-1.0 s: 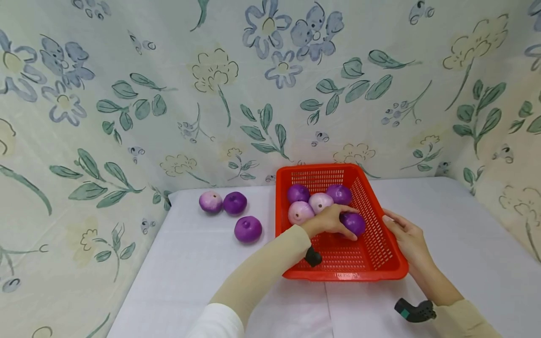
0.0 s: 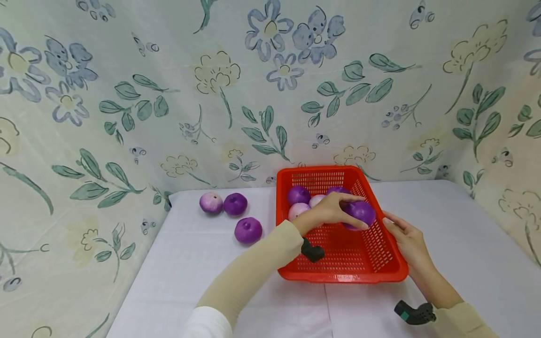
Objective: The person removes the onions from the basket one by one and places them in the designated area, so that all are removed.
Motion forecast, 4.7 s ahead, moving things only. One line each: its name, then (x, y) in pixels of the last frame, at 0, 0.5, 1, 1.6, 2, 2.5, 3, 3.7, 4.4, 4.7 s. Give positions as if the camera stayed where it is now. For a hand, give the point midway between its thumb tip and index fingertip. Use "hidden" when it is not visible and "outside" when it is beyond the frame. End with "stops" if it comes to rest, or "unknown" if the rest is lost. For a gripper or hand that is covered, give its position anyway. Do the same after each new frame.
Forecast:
dark purple onion: (360, 214) (359, 212) (347, 211) (316, 201) (291, 198) (257, 199) (231, 208) (221, 221) (218, 228) (220, 228)
left hand: (371, 212) (369, 209) (356, 207) (325, 198) (300, 194) (265, 195) (237, 203) (227, 216) (226, 224) (227, 224)

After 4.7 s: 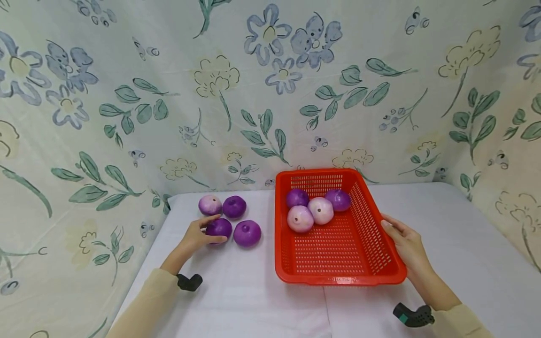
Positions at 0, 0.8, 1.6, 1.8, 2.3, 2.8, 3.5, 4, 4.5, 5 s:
pale pink onion: (300, 219) (300, 219) (300, 219) (300, 219) (300, 219) (300, 219) (300, 219) (305, 220) (306, 222) (311, 223)
left hand: (226, 226) (233, 208) (271, 192) (282, 191) (305, 191) (311, 192) (313, 205) (314, 214) (315, 221) (320, 221)

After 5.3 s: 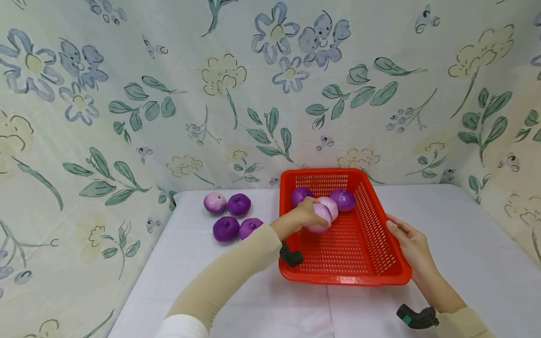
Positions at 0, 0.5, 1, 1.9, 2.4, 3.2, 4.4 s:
pale pink onion: (319, 218) (319, 204) (290, 191) (229, 196) (209, 208) (201, 221) (202, 220)
left hand: (328, 215) (329, 201) (297, 186) (236, 191) (215, 203) (208, 214) (208, 193)

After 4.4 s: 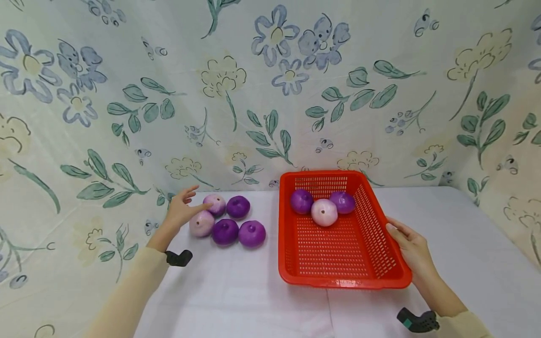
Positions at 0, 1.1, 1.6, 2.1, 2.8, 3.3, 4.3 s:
left hand: (207, 195) (280, 173) (310, 181) (328, 189) (332, 198) (335, 206) (336, 209)

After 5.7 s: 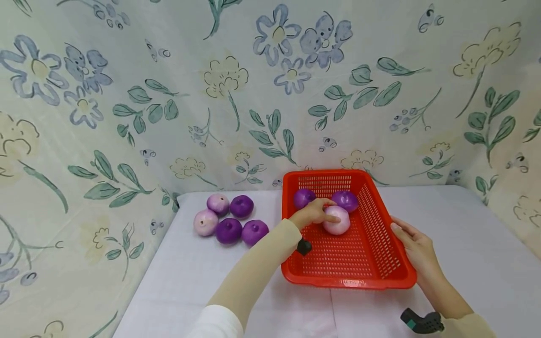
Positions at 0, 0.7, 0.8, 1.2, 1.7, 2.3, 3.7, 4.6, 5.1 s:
pale pink onion: (336, 220) (343, 213) (343, 213) (332, 207) (306, 210) (272, 227) (238, 259) stops
left hand: (343, 213) (351, 207) (351, 206) (340, 201) (312, 202) (278, 220) (245, 252) (232, 241) (245, 215)

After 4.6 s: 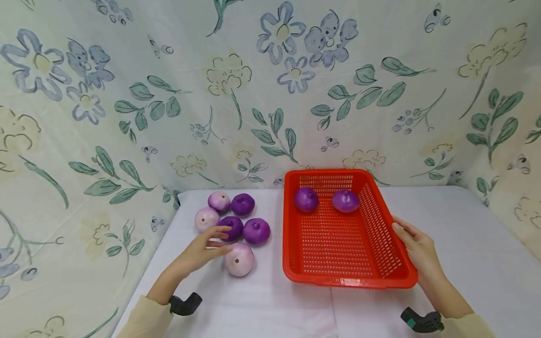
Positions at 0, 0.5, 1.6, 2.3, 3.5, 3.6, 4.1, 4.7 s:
left hand: (234, 240) (246, 214) (324, 185) (353, 188) (354, 195) stops

